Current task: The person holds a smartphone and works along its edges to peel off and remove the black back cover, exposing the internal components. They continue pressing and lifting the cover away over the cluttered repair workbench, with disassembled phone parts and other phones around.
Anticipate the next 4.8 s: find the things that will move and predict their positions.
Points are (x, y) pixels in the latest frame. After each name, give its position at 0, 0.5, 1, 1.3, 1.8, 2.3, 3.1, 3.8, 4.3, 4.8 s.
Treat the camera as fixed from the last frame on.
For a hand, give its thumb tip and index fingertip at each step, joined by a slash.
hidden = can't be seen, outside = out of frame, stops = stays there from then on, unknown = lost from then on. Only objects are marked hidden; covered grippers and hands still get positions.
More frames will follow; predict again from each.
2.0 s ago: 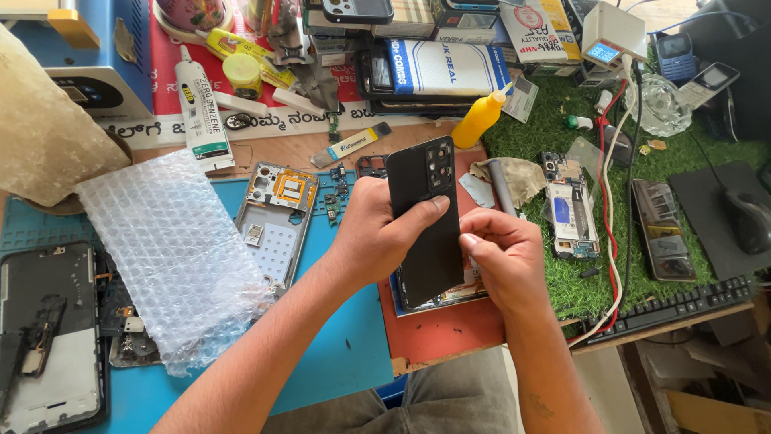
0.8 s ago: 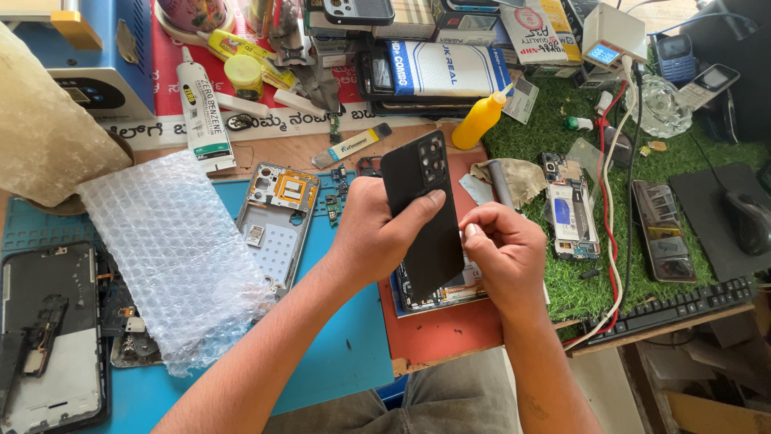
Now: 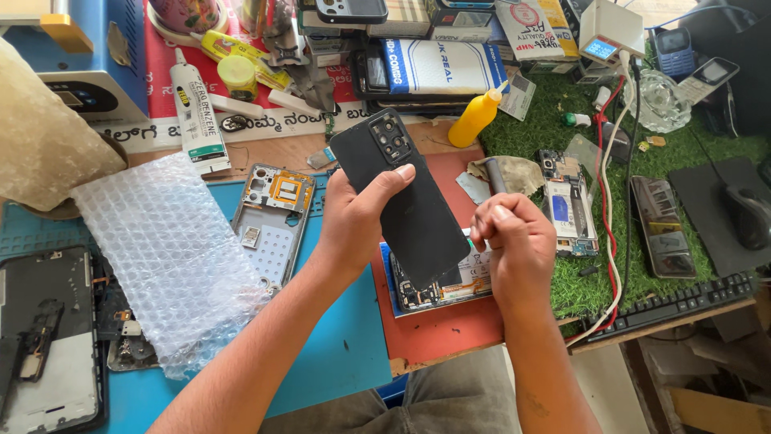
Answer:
black phone back cover: (400, 199) (414, 213) (422, 217) (425, 219) (424, 219) (424, 219) (424, 217) (425, 220) (423, 219) (444, 182)
left hand: (404, 173)/(406, 181) (428, 193)/(424, 208) (438, 198)/(426, 211) (441, 199)/(429, 212) (442, 200)/(428, 212) (441, 199)/(430, 211) (440, 199)/(429, 210) (439, 200)/(428, 211) (437, 200)/(425, 209) (467, 221)/(460, 225)
right hand: (498, 212)/(489, 217) (465, 230)/(454, 227) (471, 237)/(459, 231) (469, 236)/(463, 232) (469, 237)/(460, 230) (467, 237)/(460, 232) (466, 239)/(463, 229) (469, 241)/(464, 233) (466, 239)/(461, 230) (481, 224)/(473, 213)

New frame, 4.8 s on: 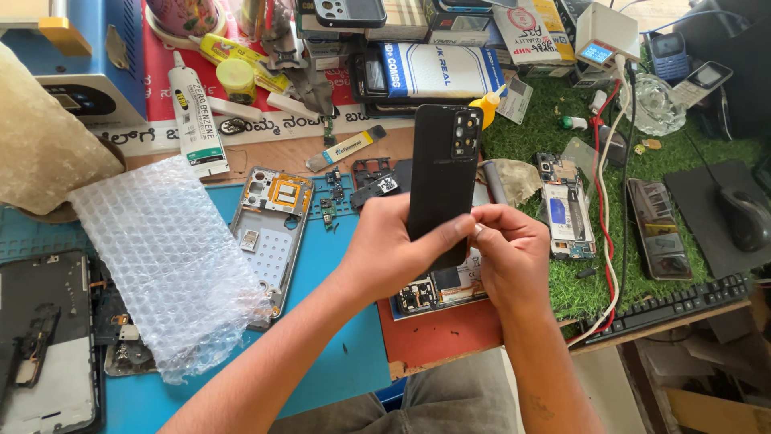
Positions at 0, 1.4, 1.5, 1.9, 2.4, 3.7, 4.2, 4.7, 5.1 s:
black phone back cover: (442, 184) (428, 173) (426, 171) (436, 174) (431, 169) (414, 169) (409, 170) (407, 175) (403, 173)
left hand: (465, 224)/(458, 227) (446, 209)/(437, 217) (444, 207)/(433, 215) (448, 210)/(435, 218) (445, 206)/(439, 215) (442, 201)/(434, 215) (437, 201)/(439, 214) (439, 201)/(438, 217) (433, 199)/(432, 212)
right hand: (478, 226)/(471, 216) (462, 230)/(451, 227) (466, 224)/(454, 223) (455, 229)/(451, 229) (463, 224)/(456, 224) (466, 234)/(460, 232) (465, 238)/(452, 229) (466, 234)/(463, 233) (463, 239)/(454, 232)

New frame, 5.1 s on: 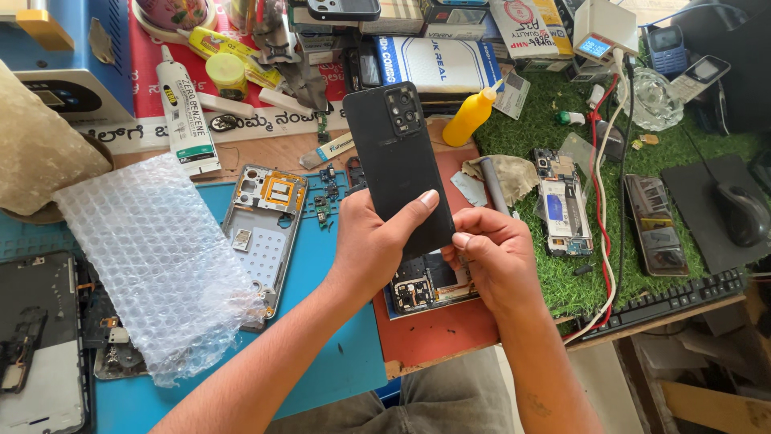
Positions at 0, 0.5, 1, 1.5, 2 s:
right hand: (460, 236)/(450, 229) (462, 227)/(460, 234) (449, 230)/(447, 229) (453, 221)/(456, 220) (508, 208)/(498, 214)

